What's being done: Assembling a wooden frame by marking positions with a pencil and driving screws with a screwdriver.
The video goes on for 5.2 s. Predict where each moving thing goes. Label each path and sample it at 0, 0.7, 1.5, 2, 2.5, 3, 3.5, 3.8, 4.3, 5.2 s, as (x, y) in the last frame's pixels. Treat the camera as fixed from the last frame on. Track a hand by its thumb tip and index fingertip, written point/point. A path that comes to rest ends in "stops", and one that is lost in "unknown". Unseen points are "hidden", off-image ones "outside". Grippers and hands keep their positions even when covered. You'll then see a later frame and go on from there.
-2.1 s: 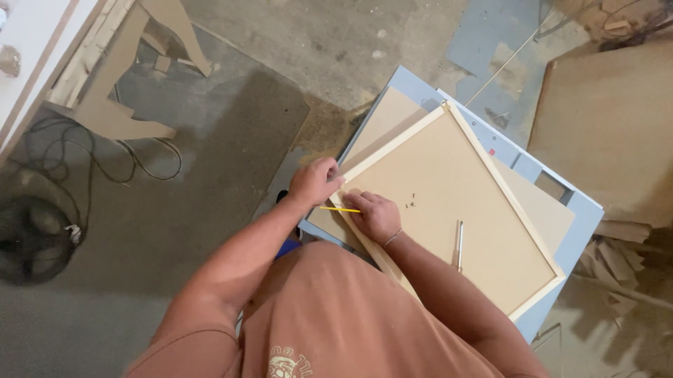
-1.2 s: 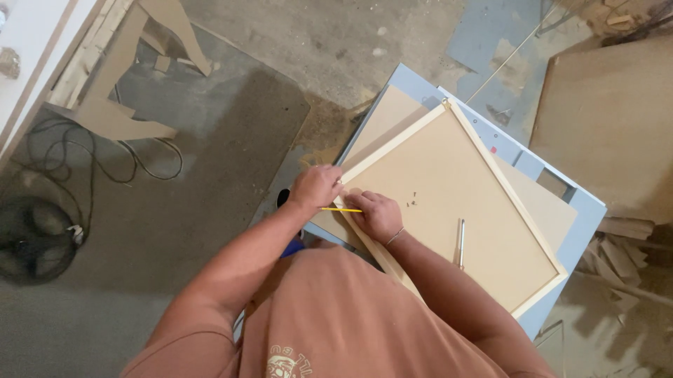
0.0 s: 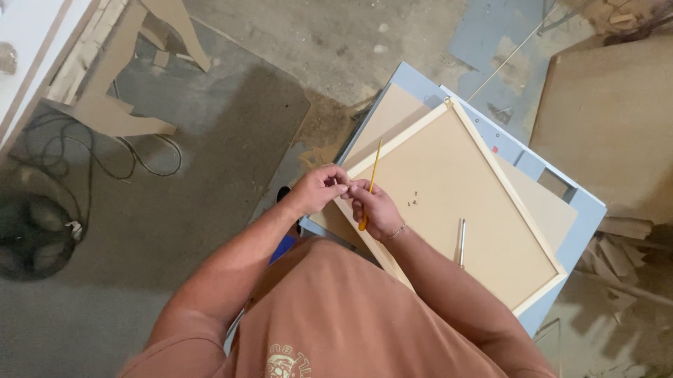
yellow pencil: (373, 176) (372, 176) (329, 197) (328, 200) (327, 200) (329, 200) (344, 203) (343, 203) (371, 203) (378, 219)
small brass hinge: (348, 188) (338, 181) (335, 182) (332, 180) (331, 179) (333, 179) (342, 170) stops
left hand: (347, 189)/(349, 186) (335, 182)/(336, 181) (330, 178)/(330, 178) (328, 178)/(329, 179) (326, 171)/(329, 175) (332, 181)/(331, 180) (341, 173)/(338, 172) (340, 173)/(338, 172) stops
right hand: (352, 189)/(351, 188) (353, 193)/(353, 184) (348, 201)/(336, 188) (347, 202)/(335, 188) (345, 200)/(334, 188) (349, 202)/(337, 188) (360, 210)/(357, 200) (360, 209)/(356, 203) (388, 222)/(383, 211) (362, 207)/(368, 215)

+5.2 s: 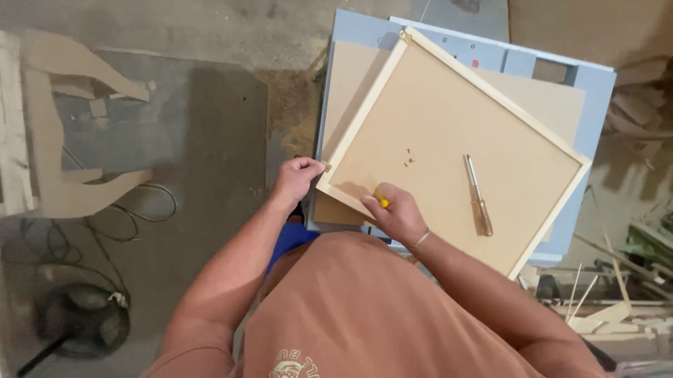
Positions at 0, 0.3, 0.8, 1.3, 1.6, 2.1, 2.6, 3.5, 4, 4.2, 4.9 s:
yellow pencil: (384, 203) (308, 215) (306, 208) (305, 210) (305, 211) (308, 210) (306, 210) (306, 208) (303, 208) (305, 209) (310, 219)
right hand: (363, 198)/(373, 202) (329, 190)/(324, 172) (331, 187)/(325, 171) (330, 183)/(325, 168) (330, 183)/(324, 168) (333, 184)/(326, 167) (333, 184)/(325, 168) (333, 184)/(325, 168) (332, 183)/(326, 169) (331, 184)/(325, 168) (335, 189)/(328, 182)

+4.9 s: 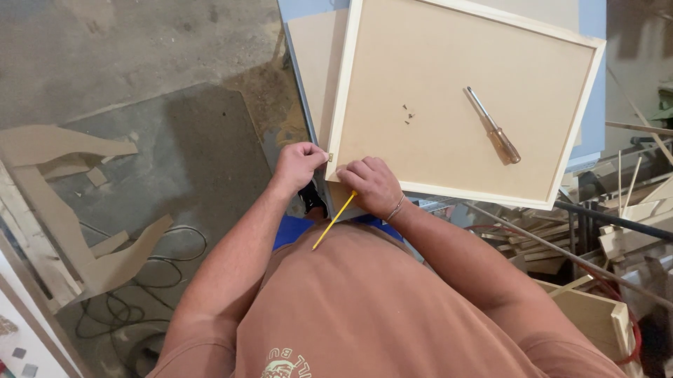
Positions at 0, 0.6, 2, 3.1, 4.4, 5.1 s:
yellow pencil: (336, 217) (331, 202) (342, 204) (341, 206) (337, 209) (338, 217)
right hand: (350, 179)/(341, 176) (351, 175)/(335, 161) (355, 173)/(337, 163) (354, 174)/(338, 163) (350, 174)/(337, 165) (360, 182)/(350, 172)

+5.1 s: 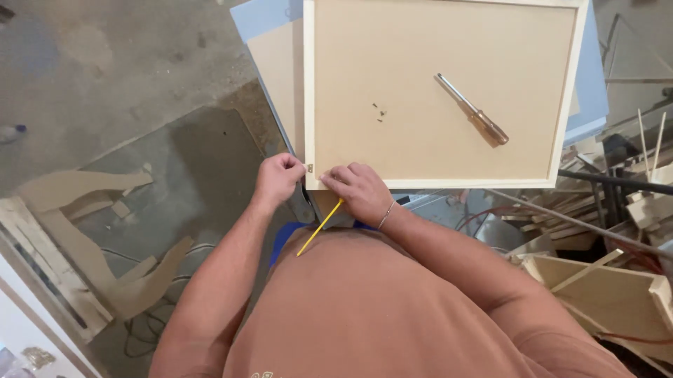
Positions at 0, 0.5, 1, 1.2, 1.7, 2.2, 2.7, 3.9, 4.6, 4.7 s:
yellow pencil: (322, 225) (364, 149) (373, 150) (366, 144) stops
right hand: (336, 189)/(325, 180) (402, 158)/(403, 153) (410, 141)/(414, 135) (395, 118)/(397, 113) (390, 115)/(396, 115) (392, 112)/(402, 113) (405, 132)/(411, 127) (410, 164)/(421, 151) (374, 184)/(366, 172) (359, 189)/(347, 178)

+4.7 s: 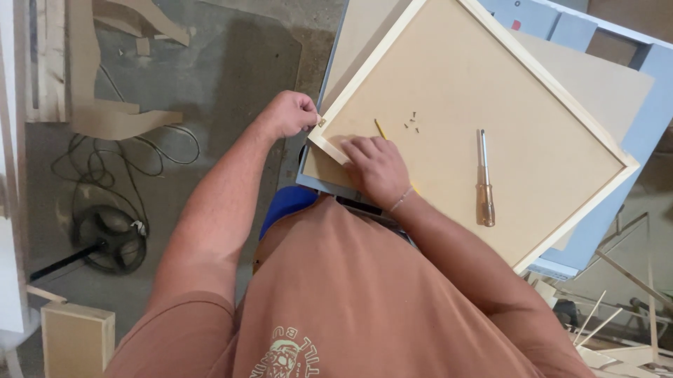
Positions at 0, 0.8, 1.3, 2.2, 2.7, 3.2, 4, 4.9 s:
right hand: (349, 164)/(346, 145) (324, 136)/(324, 126) (328, 138)/(322, 126) (331, 140)/(319, 130) (329, 139)/(318, 128) (330, 139)/(318, 127) (331, 140)/(318, 128) (332, 148)/(320, 129)

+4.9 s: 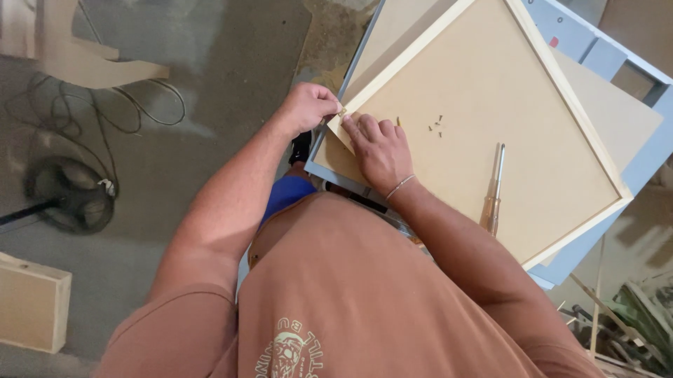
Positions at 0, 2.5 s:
left hand: (337, 109)/(340, 107) (167, 128)/(173, 132)

